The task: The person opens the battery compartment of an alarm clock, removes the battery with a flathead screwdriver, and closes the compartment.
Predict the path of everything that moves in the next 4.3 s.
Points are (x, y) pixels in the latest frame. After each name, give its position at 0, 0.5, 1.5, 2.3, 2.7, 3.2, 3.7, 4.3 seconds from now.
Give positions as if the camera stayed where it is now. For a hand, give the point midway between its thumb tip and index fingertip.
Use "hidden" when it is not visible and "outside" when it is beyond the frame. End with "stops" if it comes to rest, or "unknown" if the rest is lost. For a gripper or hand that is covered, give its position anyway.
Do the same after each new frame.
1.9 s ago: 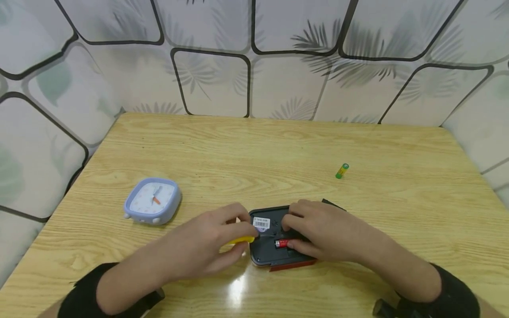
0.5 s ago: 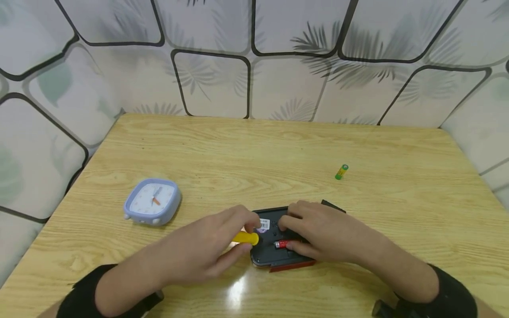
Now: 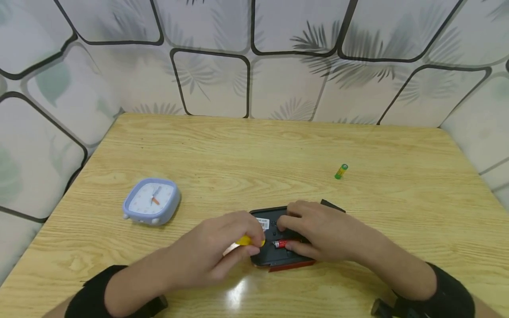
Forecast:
yellow-handled screwdriver: (249, 241) (236, 236) (236, 243) (245, 240) (234, 234) (221, 219) (205, 248) hidden
left hand: (258, 244) (235, 238) (235, 251) (246, 247) (237, 240) (222, 223) (224, 223) (251, 227)
right hand: (285, 240) (284, 240) (284, 240) (283, 250) (284, 250) (280, 248) stops

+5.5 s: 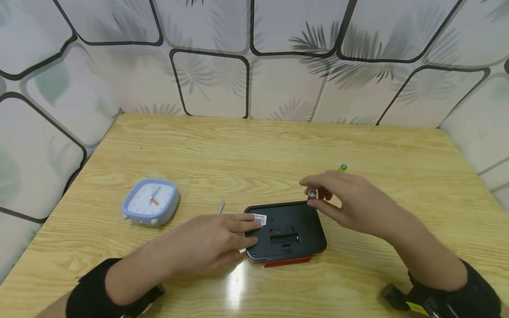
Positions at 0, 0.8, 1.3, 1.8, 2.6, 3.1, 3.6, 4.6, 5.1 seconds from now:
red battery: (313, 193) (348, 191) stops
black battery cover: (332, 207) (332, 207) (332, 207) (328, 206) (325, 213) (328, 217) (331, 197) (282, 240) (280, 240)
right hand: (303, 196) (347, 188) (346, 189) (329, 204) (322, 218) (323, 220) (323, 196) (277, 244) (287, 249)

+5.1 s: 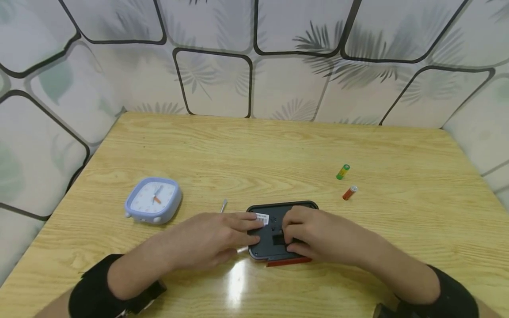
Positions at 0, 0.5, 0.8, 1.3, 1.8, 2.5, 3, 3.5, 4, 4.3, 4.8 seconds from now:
red alarm clock: (287, 232) (287, 232) (287, 232) (287, 232) (285, 234) (277, 217) (266, 230) (262, 222) (260, 205) (254, 208) (245, 210)
black battery cover: (282, 239) (282, 239) (282, 239) (286, 239) (286, 240) (288, 227) hidden hidden hidden hidden hidden
right hand: (289, 249) (290, 245) (288, 247) (289, 255) (282, 234) (282, 224) (277, 244) (275, 229) (284, 210) (285, 211) (279, 212)

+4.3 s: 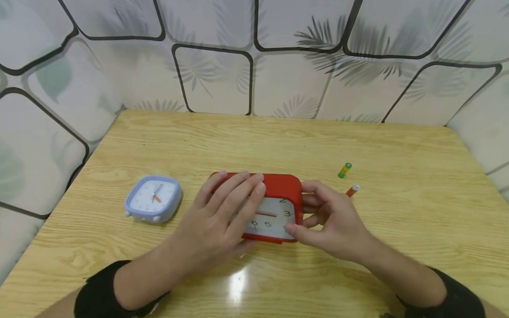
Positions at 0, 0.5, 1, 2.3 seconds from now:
red alarm clock: (254, 208) (245, 209) (226, 186) (183, 154)
left hand: (261, 210) (249, 207) (236, 187) (187, 151)
right hand: (285, 211) (279, 212) (282, 209) (280, 231)

